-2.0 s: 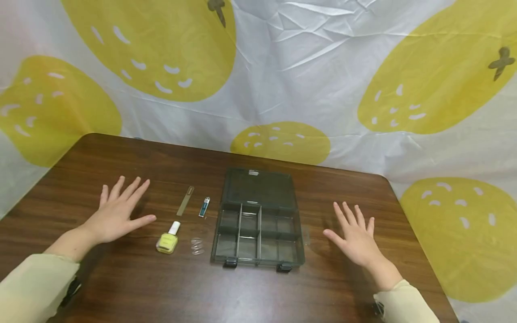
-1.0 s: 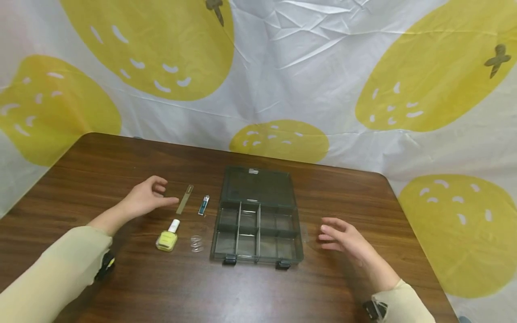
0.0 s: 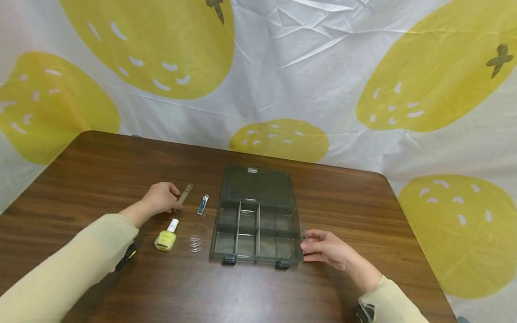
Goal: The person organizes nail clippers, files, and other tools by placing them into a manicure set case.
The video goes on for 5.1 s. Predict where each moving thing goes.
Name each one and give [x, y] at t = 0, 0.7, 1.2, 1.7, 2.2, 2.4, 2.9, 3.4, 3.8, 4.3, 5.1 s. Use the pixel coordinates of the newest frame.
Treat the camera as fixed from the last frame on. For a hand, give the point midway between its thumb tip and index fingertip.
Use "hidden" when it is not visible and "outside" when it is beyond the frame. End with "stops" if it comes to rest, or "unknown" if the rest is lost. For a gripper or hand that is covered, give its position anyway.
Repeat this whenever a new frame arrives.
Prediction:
glass nail file: [184, 196] [187, 196] [185, 197] [182, 191] [186, 188] [190, 188] [204, 186] [225, 190] [239, 193] [253, 196] [275, 206]
left hand: [188, 200] [188, 203] [187, 198] [184, 192] [187, 191] [191, 191] [204, 189] [225, 191] [236, 194] [250, 196] [270, 205]

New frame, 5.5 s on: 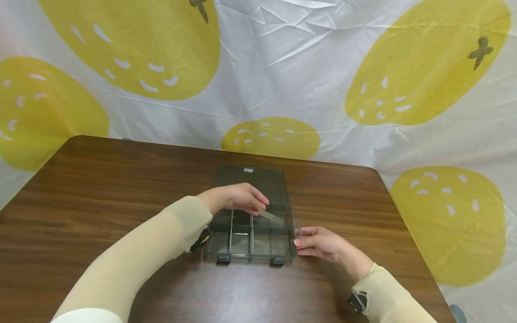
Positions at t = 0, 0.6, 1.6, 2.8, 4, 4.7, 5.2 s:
yellow nail polish bottle: [160, 240] [160, 240] [160, 240] [160, 240] [167, 236] [195, 214] [228, 211]
left hand: [267, 204] [275, 197] [225, 183] [173, 217] [180, 233] [207, 213] [236, 209]

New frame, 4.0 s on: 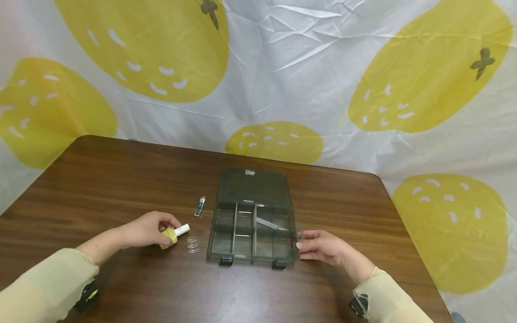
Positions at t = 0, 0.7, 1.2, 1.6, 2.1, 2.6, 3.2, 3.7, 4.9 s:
yellow nail polish bottle: [172, 235] [200, 214] [233, 213] [252, 217] [263, 221] [272, 228] [273, 237] [274, 241] [267, 249]
left hand: [184, 233] [211, 214] [240, 210] [258, 215] [270, 220] [277, 226] [279, 235] [279, 239] [277, 228]

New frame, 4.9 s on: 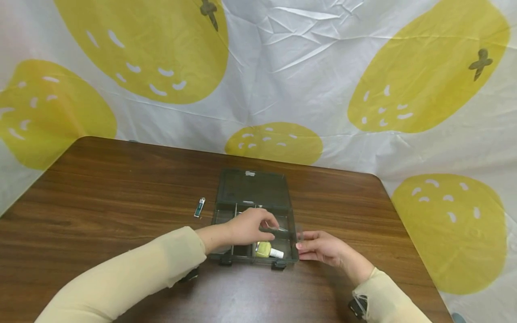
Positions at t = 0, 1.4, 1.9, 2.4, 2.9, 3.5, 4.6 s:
teal and silver nail clipper: [200, 207] [200, 207] [200, 208] [198, 207] [197, 201] [199, 200] [218, 201]
left hand: [277, 229] [209, 196] [210, 199] [208, 198] [207, 194] [209, 192] [227, 193]

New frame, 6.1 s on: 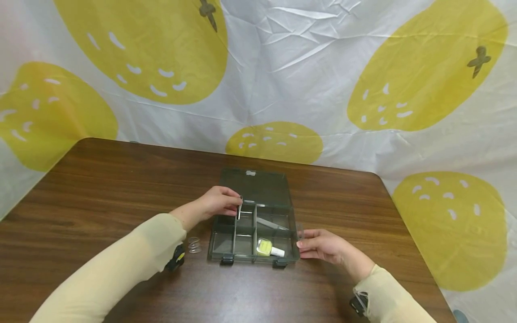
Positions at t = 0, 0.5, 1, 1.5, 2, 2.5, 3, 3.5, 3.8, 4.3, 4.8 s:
teal and silver nail clipper: [240, 208] [243, 211] [244, 223] stops
clear false nail tip: [193, 239] [193, 239] [193, 239] [193, 239] [193, 239] [193, 239] [193, 239] [194, 238] [194, 237] [198, 223] [205, 219]
left hand: [245, 199] [249, 201] [247, 199] [228, 202] [213, 211] [202, 223] [201, 231] [201, 232] [201, 231] [204, 220] [210, 216]

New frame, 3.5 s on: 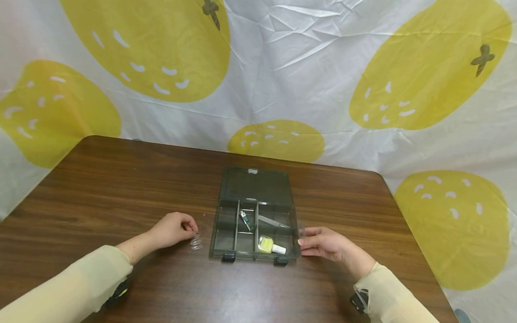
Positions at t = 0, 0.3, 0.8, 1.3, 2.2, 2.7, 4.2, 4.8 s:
clear false nail tip: [196, 235] [196, 234] [200, 221] [207, 217] [230, 215] [241, 220] hidden hidden
left hand: [203, 230] [203, 228] [206, 218] [212, 214] [232, 213] [243, 217] [250, 219] [229, 216]

